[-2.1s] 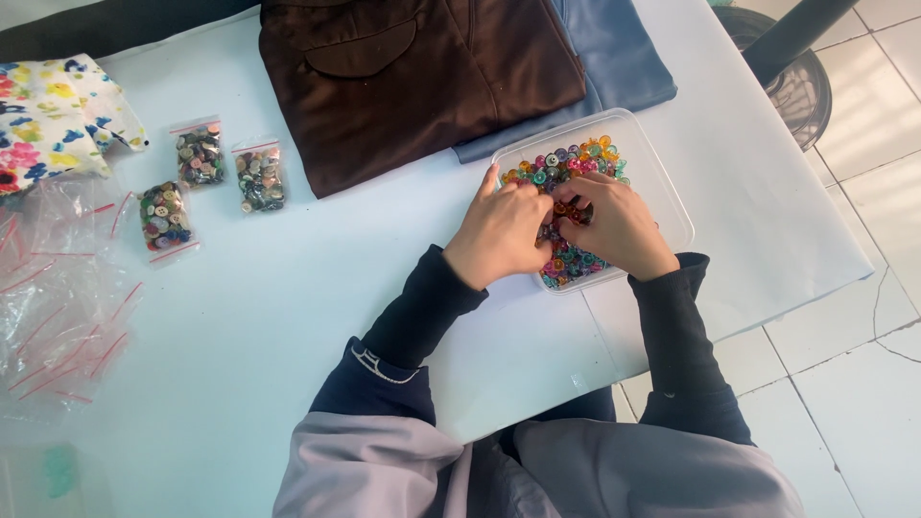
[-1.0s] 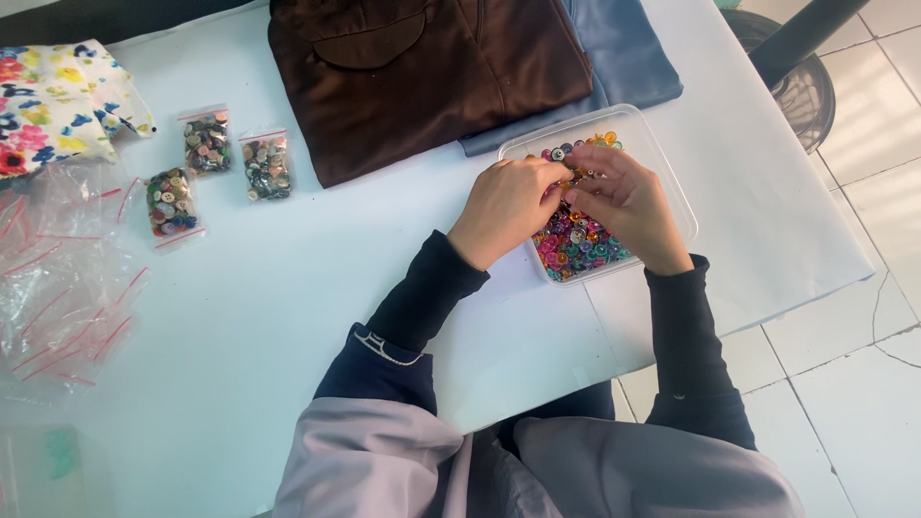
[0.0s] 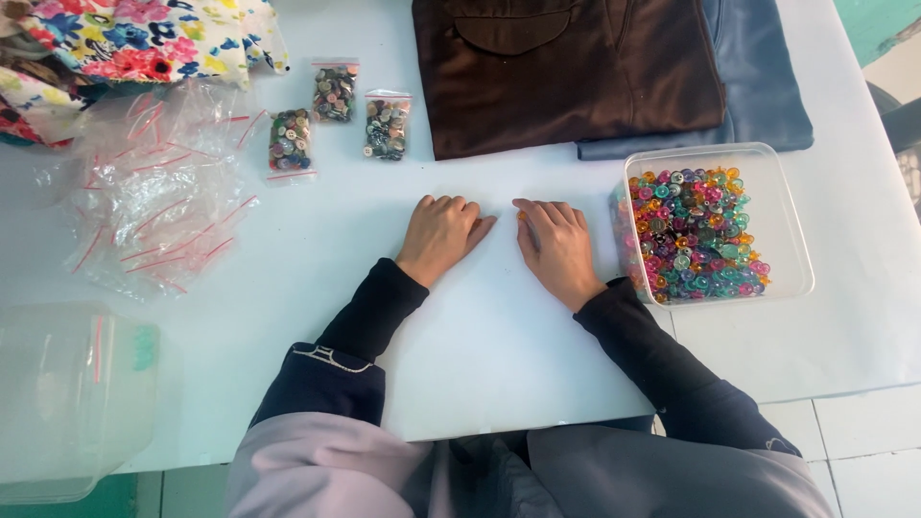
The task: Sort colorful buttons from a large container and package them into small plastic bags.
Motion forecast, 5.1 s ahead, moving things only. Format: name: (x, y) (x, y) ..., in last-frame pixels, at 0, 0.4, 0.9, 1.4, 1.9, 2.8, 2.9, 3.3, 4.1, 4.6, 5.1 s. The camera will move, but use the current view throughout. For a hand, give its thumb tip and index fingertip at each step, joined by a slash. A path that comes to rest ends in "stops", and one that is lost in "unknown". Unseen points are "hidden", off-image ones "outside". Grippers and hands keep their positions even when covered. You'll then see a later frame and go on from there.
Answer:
orange button: hidden hidden hidden hidden hidden (699, 187) (701, 189) (646, 158) (378, 230) (354, 227) (379, 226)
orange button: hidden hidden hidden hidden hidden (720, 198) (718, 197) (620, 209) (438, 231) (409, 221) (409, 223)
left hand: (491, 220)/(467, 227) (490, 221)/(475, 211) (491, 225)/(482, 215) (514, 210)/(508, 185) (641, 224)/(651, 209) (676, 194)/(670, 198) (679, 196)/(674, 198) (616, 166)/(604, 173) (399, 232)/(396, 208) (383, 233)/(384, 221) (384, 230)/(384, 221)
right hand: (521, 222)/(515, 206) (520, 222)/(516, 209) (521, 223)/(514, 210) (529, 243)/(525, 215) (669, 232)/(672, 202) (692, 211)/(682, 196) (694, 209)/(683, 193) (728, 197)/(708, 202) (455, 230)/(453, 224) (428, 222)/(426, 216) (429, 225)/(425, 217)

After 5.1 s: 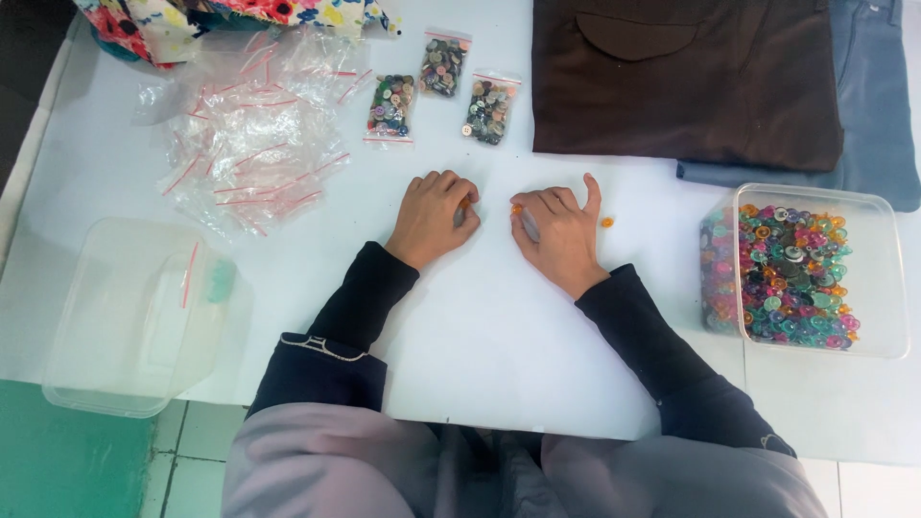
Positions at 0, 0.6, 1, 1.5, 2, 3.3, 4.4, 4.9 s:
orange button: (517, 210) (535, 211) stops
orange button: hidden hidden hidden hidden hidden hidden (700, 210) (618, 221)
left hand: (469, 212)/(471, 202) (468, 212)/(473, 188) (564, 209)/(576, 191) (750, 279)/(769, 263) (756, 232)/(749, 241) (738, 258)/(742, 261) (710, 221)/(727, 188) (557, 242)/(562, 226)
right hand: (516, 216)/(515, 206) (540, 209)/(541, 192) (673, 238)/(672, 226) (763, 315)/(798, 243) (784, 263)/(793, 239) (800, 266)/(793, 245) (766, 244)/(775, 216) (617, 239)/(618, 227)

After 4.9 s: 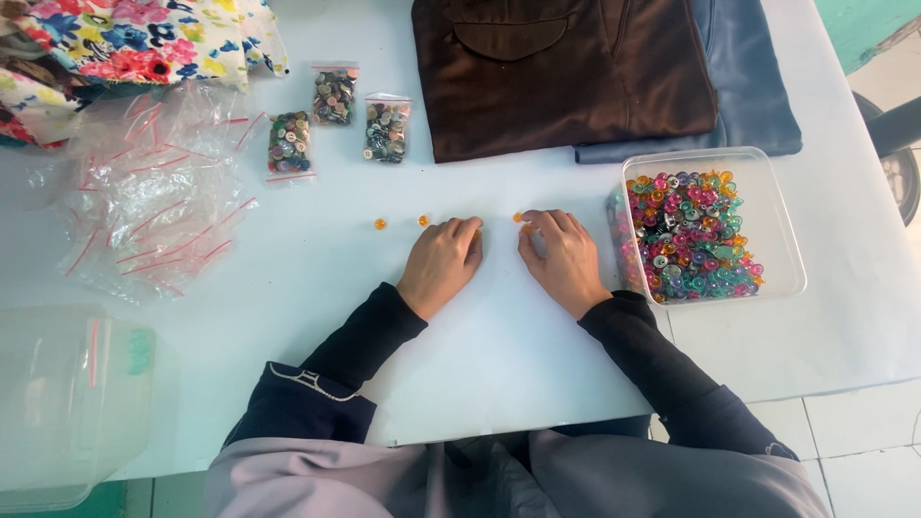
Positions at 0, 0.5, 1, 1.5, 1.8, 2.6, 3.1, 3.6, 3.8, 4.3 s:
orange button: (523, 215) (477, 232) stops
orange button: hidden hidden hidden hidden hidden hidden (672, 217) (573, 194) (435, 217) hidden
left hand: (477, 245)/(479, 229) (486, 240)/(475, 216) (492, 237)/(482, 215) (489, 243)/(480, 214) (521, 234)/(521, 197) (649, 216)/(653, 216) (675, 224)/(675, 217) (572, 207)/(582, 170) (441, 224)/(437, 213) (376, 242)/(372, 210)
right hand: (528, 233)/(526, 221) (525, 234)/(524, 207) (519, 226)/(517, 211) (515, 227)/(516, 208) (552, 237)/(553, 216) (668, 254)/(669, 250) (696, 238)/(685, 215) (656, 228)/(641, 219) (524, 243)/(511, 237) (433, 247)/(422, 227)

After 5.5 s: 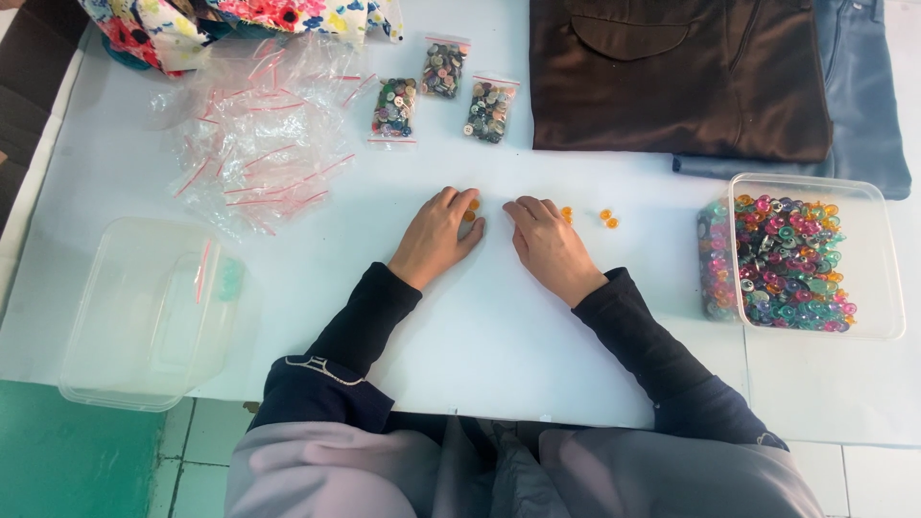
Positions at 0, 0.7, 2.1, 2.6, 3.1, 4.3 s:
left hand: (482, 223)/(476, 196) (611, 245)/(621, 211) (785, 215)/(784, 203) (770, 275)/(801, 247) (730, 280)/(737, 281) (615, 233)/(610, 222)
right hand: (516, 228)/(507, 209) (653, 234)/(655, 208) (823, 244)/(821, 214) (841, 252)/(838, 230) (782, 274)/(779, 260) (686, 237)/(681, 226)

